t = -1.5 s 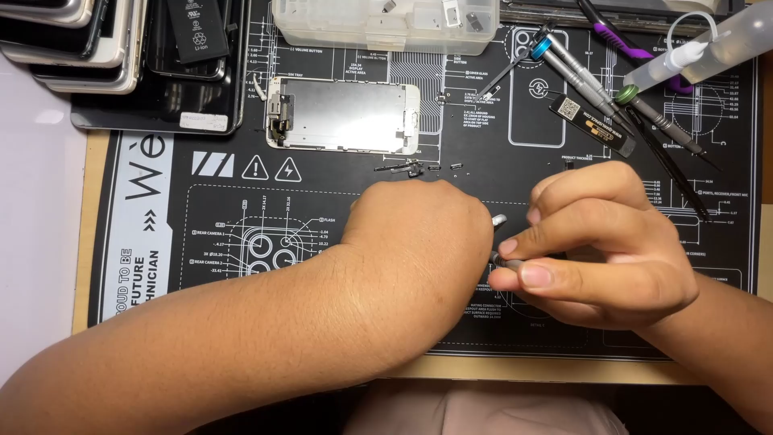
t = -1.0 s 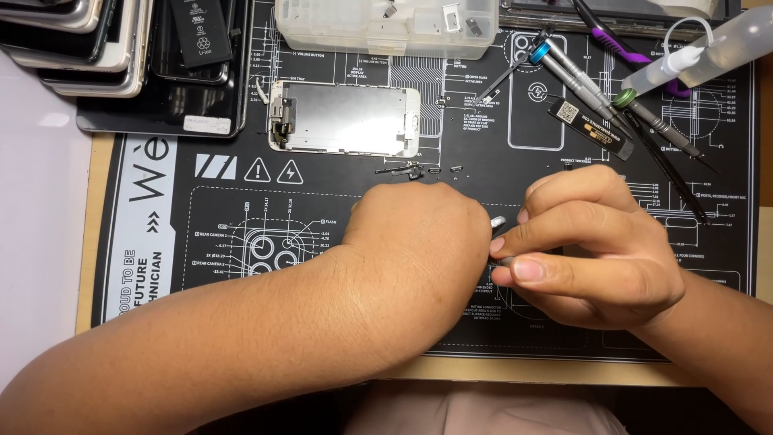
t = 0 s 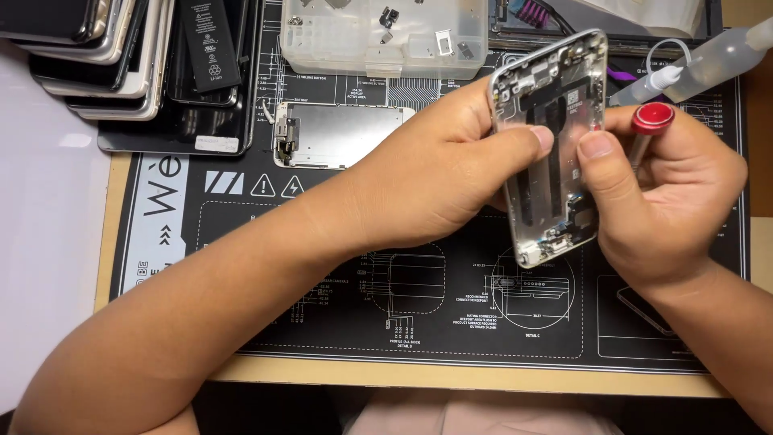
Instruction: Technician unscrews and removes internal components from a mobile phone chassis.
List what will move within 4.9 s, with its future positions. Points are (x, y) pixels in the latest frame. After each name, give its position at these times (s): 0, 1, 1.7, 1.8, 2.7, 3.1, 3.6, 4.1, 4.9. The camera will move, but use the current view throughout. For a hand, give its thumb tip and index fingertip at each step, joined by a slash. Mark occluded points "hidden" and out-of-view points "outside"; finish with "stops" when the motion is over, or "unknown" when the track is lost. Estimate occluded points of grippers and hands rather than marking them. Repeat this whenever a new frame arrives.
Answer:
open silver phone chassis: (550, 147) (508, 213) (505, 190) (506, 187) (497, 238) (502, 267) (481, 284) (473, 271) (472, 275)
red-capped precision screwdriver: (641, 143) (572, 187) (585, 175) (588, 175) (578, 198) (584, 197) (550, 220) (548, 207) (553, 210)
small black flex cable: hidden hidden hidden hidden (479, 234) (482, 253) (382, 222) hidden hidden
left hand: (548, 136)/(537, 149) (358, 192)/(381, 195) (457, 144)/(445, 161) (458, 147)/(444, 162) (447, 237)/(448, 224) (455, 255)/(448, 248) (347, 207)/(351, 223) (405, 171)/(400, 186) (467, 208)/(460, 211)
right hand: (590, 135)/(583, 137) (534, 208)/(539, 133) (545, 185)/(568, 124) (544, 184)/(572, 124) (534, 192)/(525, 131) (529, 201)/(519, 199) (527, 227)/(534, 237) (523, 215)/(535, 223) (528, 211)/(531, 221)

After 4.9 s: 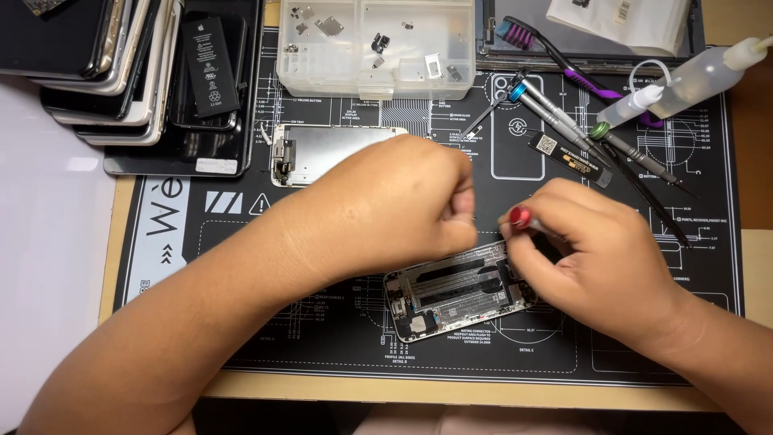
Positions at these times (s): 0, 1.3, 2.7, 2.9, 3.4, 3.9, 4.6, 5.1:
open silver phone chassis: (460, 290) (460, 290) (479, 293) (476, 294) (480, 301) (485, 301) (460, 293) (460, 293)
red-capped precision screwdriver: (539, 226) (581, 212) (515, 243) (509, 242) (502, 248) (505, 246) (503, 247) (544, 210)
left hand: (455, 225)/(448, 228) (440, 246)/(448, 249) (438, 259)/(456, 258) (444, 253)/(457, 252) (466, 255)/(458, 247) (466, 258)/(461, 248) (394, 190)/(383, 192) (422, 182)/(420, 196)
right hand: (515, 227)/(518, 236) (523, 202)/(520, 205) (501, 250)/(505, 250) (497, 254)/(502, 249) (494, 257)/(524, 256) (502, 257)/(527, 259) (499, 251)/(498, 249) (522, 196)/(506, 200)

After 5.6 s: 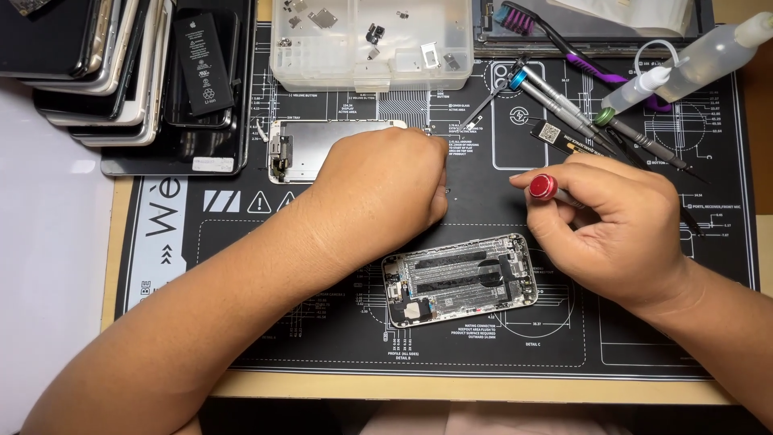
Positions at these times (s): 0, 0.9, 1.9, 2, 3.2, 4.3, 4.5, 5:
red-capped precision screwdriver: (559, 196) (569, 200) (549, 210) (555, 207) (539, 230) (528, 231) stops
left hand: (427, 188)/(421, 187) (496, 197)/(484, 179) (485, 214)/(478, 204) (480, 220)/(478, 210) (488, 247)/(482, 237) (475, 231)/(465, 241) (470, 233)/(465, 238) (482, 241)/(470, 229)
right hand: (535, 178)/(518, 185) (514, 201)/(514, 194) (512, 212)/(522, 225) (526, 212)/(515, 218) (509, 243)/(561, 257) (518, 245)/(522, 249) (514, 247)/(516, 251) (515, 245)/(540, 253)

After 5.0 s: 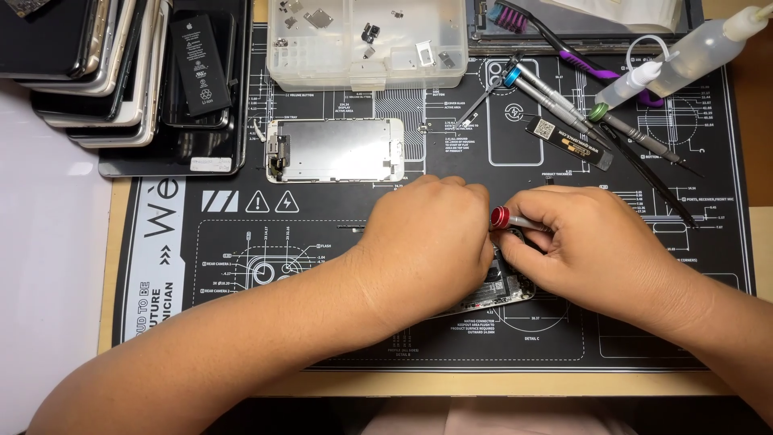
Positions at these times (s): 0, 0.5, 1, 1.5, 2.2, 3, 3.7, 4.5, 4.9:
red-capped precision screwdriver: (522, 222) (518, 225) (517, 223) (515, 225) (515, 228) (532, 214) (562, 192) (547, 208) (544, 212)
small black flex cable: (353, 228) (353, 228) (353, 228) (353, 228) (377, 230) (402, 231) hidden hidden hidden
left hand: (479, 236)/(467, 224) (482, 236)/(472, 223) (460, 232)/(451, 228) (460, 237)/(455, 232) (350, 197)/(363, 207) (367, 220)/(360, 219) (458, 243)/(467, 227) (460, 256)/(465, 235) (460, 256)/(465, 235)
right hand: (512, 239)/(537, 247) (511, 241)/(543, 243) (508, 240)/(537, 244) (504, 245)/(536, 243) (502, 238)/(541, 247) (503, 217)/(542, 242) (526, 194)/(547, 218) (526, 215)/(573, 238) (521, 224)/(568, 244)

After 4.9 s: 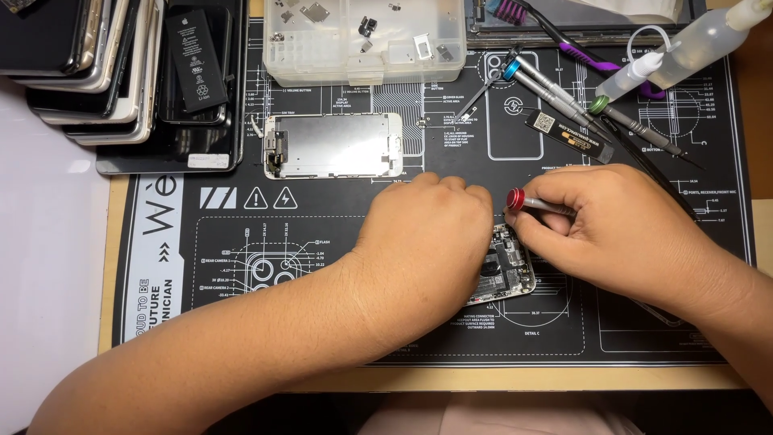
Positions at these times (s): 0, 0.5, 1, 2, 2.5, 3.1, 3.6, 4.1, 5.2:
left hand: (458, 250)/(464, 229) (460, 245)/(464, 230) (457, 235)/(465, 227) (465, 255)/(465, 230) (457, 239)/(465, 223) (473, 231)/(478, 228) (484, 231)/(482, 223) (486, 229)/(481, 224) (464, 236)/(470, 235)
right hand: (520, 218)/(567, 238) (514, 232)/(553, 240) (522, 223)/(551, 241) (511, 231)/(541, 242) (509, 232)/(544, 242) (513, 226)/(530, 247) (518, 234)/(523, 245) (517, 237)/(552, 243) (524, 232)/(543, 237)

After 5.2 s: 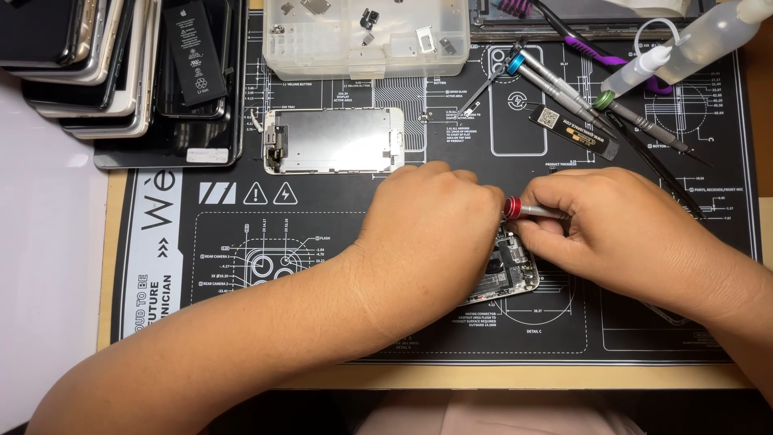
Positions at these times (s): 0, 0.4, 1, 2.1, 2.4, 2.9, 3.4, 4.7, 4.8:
red-capped precision screwdriver: (540, 211) (547, 209) (541, 215) (597, 186) (596, 122) (533, 129) stops
left hand: (467, 232)/(473, 231) (486, 228)/(485, 226) (473, 234)/(480, 237) (355, 216)/(360, 232) (378, 232)/(350, 225) (369, 225)/(356, 234) (368, 223)/(366, 235) stops
right hand: (528, 227)/(547, 233) (533, 228)/(571, 238) (537, 228)/(570, 232) (603, 171)/(561, 156) (564, 134)/(580, 103) (512, 147)/(572, 58) (507, 145)/(559, 65) (510, 143)/(566, 61) (511, 143)/(568, 60)

